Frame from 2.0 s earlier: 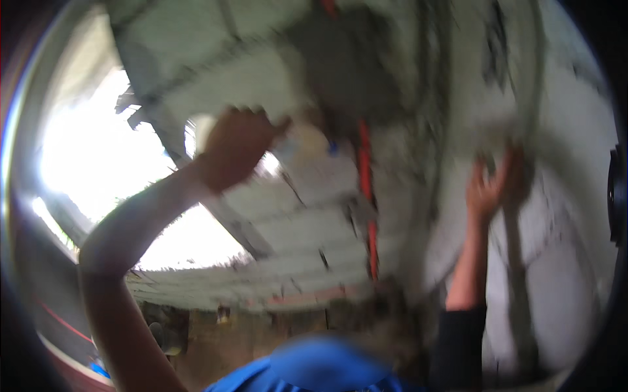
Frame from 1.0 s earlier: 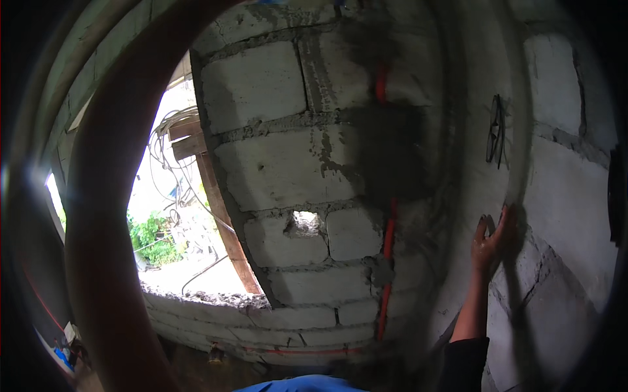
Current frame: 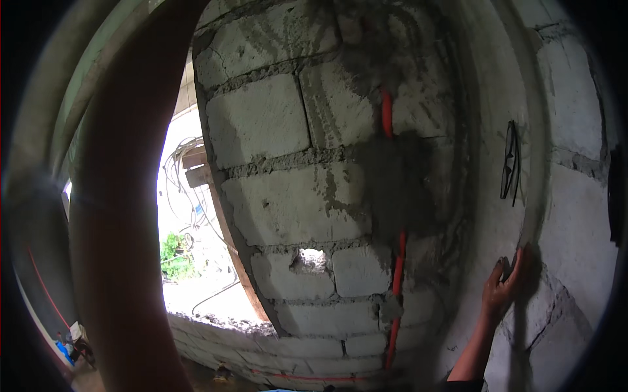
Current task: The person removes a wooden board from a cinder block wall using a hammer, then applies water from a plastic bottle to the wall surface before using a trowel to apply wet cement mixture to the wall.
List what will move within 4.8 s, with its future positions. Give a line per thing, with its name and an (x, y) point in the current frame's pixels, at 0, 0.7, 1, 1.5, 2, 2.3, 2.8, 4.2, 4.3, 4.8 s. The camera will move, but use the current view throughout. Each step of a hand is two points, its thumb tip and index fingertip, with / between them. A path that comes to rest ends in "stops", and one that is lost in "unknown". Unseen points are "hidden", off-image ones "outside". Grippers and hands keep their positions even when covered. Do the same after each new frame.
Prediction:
clear plastic water bottle with blue cap: (274, 56) (232, 145) (220, 181) (243, 274) (255, 256) (257, 267) (311, 373) outside outside outside
left hand: outside (188, 50)/(188, 51) (201, 169)/(202, 168) (223, 269)/(242, 255) (242, 247)/(255, 236) (235, 269)/(241, 248) (310, 370)/(319, 368) outside outside (183, 390)/outside
right hand: (508, 257)/(522, 245) (507, 253)/(518, 244) (513, 251)/(527, 245) (511, 247)/(526, 241) (512, 246)/(528, 239) (513, 245)/(528, 239) (348, 368)/(353, 365) outside outside outside

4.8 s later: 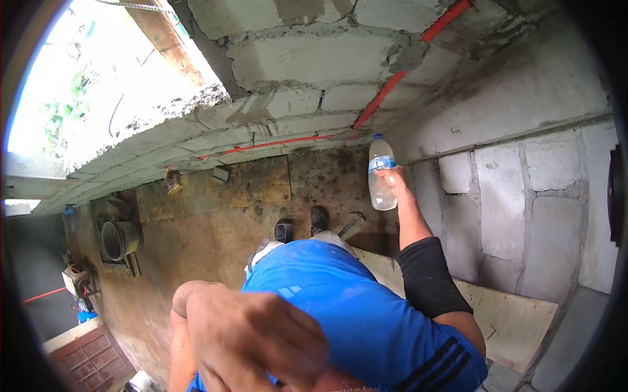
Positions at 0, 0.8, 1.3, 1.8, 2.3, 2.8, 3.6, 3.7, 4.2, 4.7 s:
clear plastic water bottle with blue cap: (382, 173) (396, 174) (400, 182) (431, 157) (511, 108) (494, 58) hidden hidden hidden hidden
right hand: (376, 168)/(382, 168) (393, 173)/(403, 166) (396, 180)/(403, 179) (428, 156)/(432, 153) (518, 124)/(525, 105) (532, 77)/(522, 56) unknown

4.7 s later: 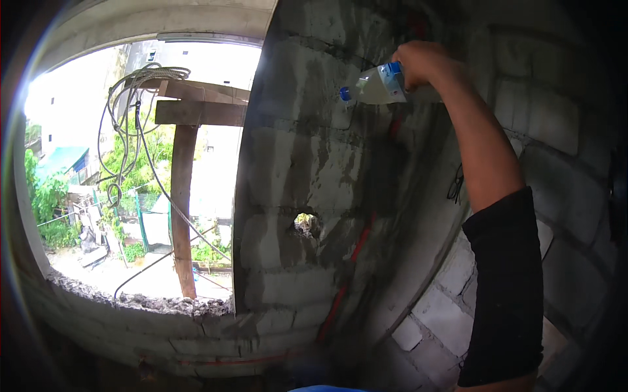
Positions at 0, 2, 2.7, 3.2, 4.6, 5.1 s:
clear plastic water bottle with blue cap: (391, 83) outside (424, 9) (424, 61) (328, 244) (321, 336)
right hand: (417, 80)/(403, 60) outside (419, 8)/outside (436, 74)/(436, 62) (343, 250)/(339, 232) (328, 331)/(327, 327)

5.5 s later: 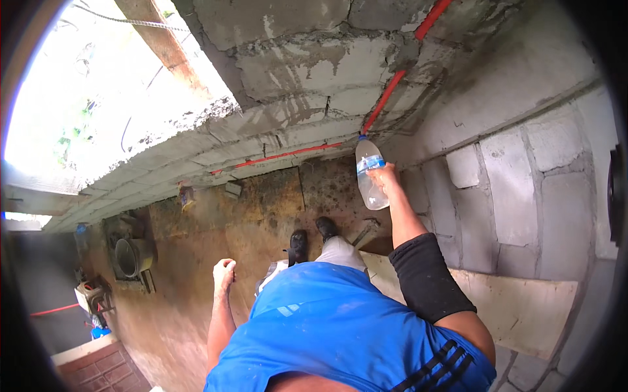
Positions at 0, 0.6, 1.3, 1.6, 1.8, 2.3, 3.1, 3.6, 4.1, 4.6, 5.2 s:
clear plastic water bottle with blue cap: (371, 172) (362, 185) (380, 164) (400, 147) (420, 136) (384, 145) (411, 118) (483, 58) (493, 90) (450, 156) (414, 181)
left hand: (235, 259)/(235, 259) (250, 269)/(249, 268) (248, 256)/(246, 255) (250, 263)/(249, 263) (244, 275)/(244, 274) (235, 296)/(236, 295) (235, 276)/(236, 275) (250, 299)/(250, 299) (249, 285)/(249, 284) (235, 299)/(236, 298) (237, 279)/(236, 279)
right hand: (364, 167)/(369, 167) (359, 184)/(365, 178) (378, 161)/(384, 154) (401, 145)/(407, 136) (421, 134)/(426, 124) (394, 139)/(394, 127) (424, 123)/(424, 103) (498, 64)/(498, 42) (513, 89)/(509, 79) (457, 149)/(460, 145) (419, 174)/(421, 173)

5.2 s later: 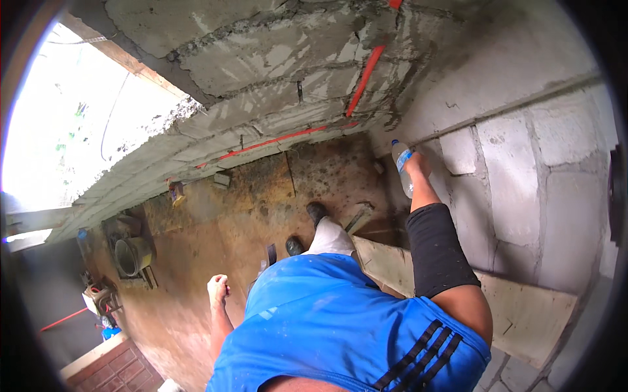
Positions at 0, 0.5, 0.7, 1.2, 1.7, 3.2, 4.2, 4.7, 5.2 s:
clear plastic water bottle with blue cap: (405, 167) (372, 174) (351, 171) (318, 178) (303, 199) (110, 262) (108, 273) (114, 276) (121, 274)
left hand: (225, 275)/(225, 274) (223, 286)/(223, 285) (223, 301)/(224, 300) (209, 317)/(211, 317) (195, 320)/(197, 320) (107, 266)/(107, 266) (97, 273)/(103, 272) (108, 269)/(112, 268) (115, 267)/(119, 267)
right hand: (411, 159)/(413, 158) (370, 163)/(373, 161) (351, 163)/(354, 160) (313, 174)/(319, 168) (295, 196)/(302, 187) (122, 247)/(117, 236) (106, 276)/(106, 265) (106, 278)/(114, 277) (114, 278)/(119, 273)

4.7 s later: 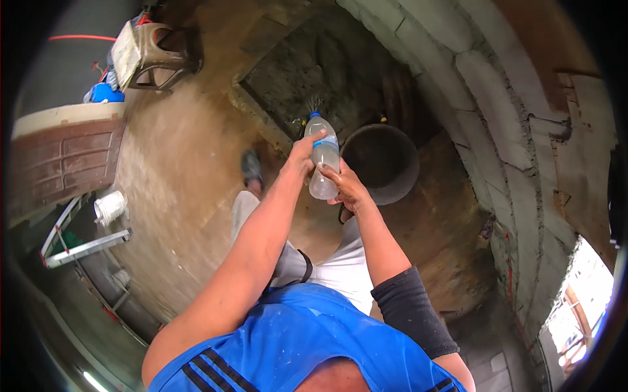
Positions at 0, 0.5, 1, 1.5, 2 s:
clear plastic water bottle with blue cap: (323, 157) (314, 144) (392, 176) (375, 166) (375, 166)
left hand: (323, 126)/(327, 131) (320, 120)/(321, 125) (378, 177)/(379, 156) (343, 117)/(342, 116) (412, 120)/(416, 113)
right hand: (323, 160)/(325, 162) (311, 151)/(319, 145) (382, 167)/(406, 163) (383, 212)/(393, 210) (344, 249)/(353, 248)

